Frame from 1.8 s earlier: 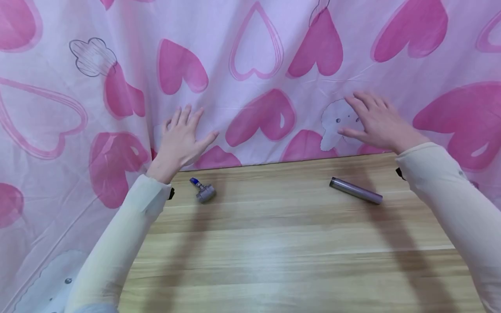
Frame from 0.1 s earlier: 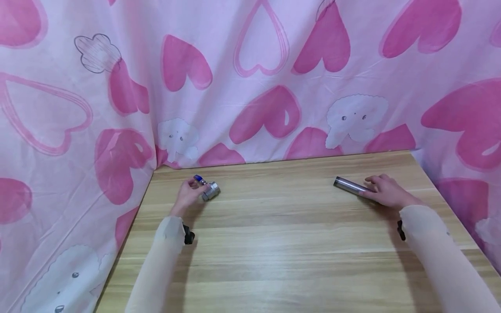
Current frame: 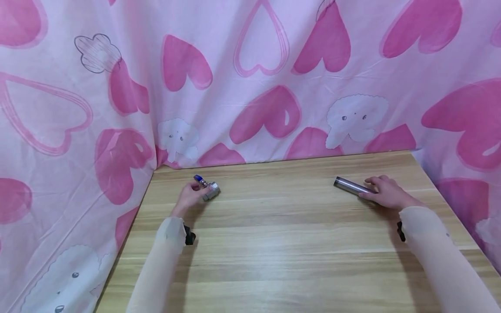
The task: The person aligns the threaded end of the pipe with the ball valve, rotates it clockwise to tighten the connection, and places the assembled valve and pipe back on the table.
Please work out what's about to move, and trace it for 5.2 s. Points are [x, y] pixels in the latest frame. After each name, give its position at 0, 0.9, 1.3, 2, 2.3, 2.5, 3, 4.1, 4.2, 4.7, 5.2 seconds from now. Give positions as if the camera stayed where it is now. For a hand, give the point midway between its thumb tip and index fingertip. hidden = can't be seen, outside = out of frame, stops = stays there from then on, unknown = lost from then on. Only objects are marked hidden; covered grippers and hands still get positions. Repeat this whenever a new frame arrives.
steel ball valve with blue handle: [210, 190] [210, 187] [209, 187] [208, 187] [209, 188] [209, 187] [208, 186] [218, 175] [220, 174] [230, 174] [238, 175]
threaded steel pipe: [359, 190] [358, 189] [357, 189] [356, 189] [357, 188] [356, 188] [355, 186] [337, 172] [334, 171] [320, 170] [305, 174]
left hand: [206, 186] [212, 191] [212, 190] [213, 191] [214, 191] [215, 191] [215, 188] [226, 176] [228, 176] [238, 176] [247, 176]
right hand: [366, 189] [366, 196] [367, 196] [366, 195] [368, 193] [367, 193] [366, 192] [348, 176] [346, 175] [332, 174] [317, 177]

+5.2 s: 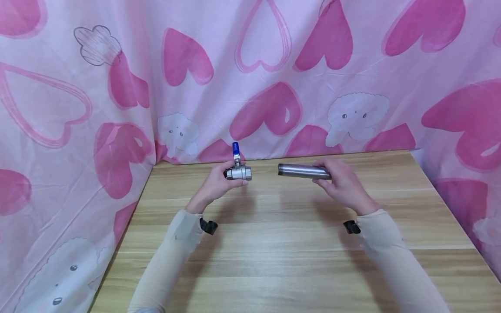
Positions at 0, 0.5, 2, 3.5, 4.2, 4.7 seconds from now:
steel ball valve with blue handle: [238, 171] [245, 172] stops
threaded steel pipe: [305, 171] [296, 175] [290, 175] stops
left hand: [246, 173] [253, 173] stops
right hand: [316, 175] [305, 178] [299, 178] [303, 174] stops

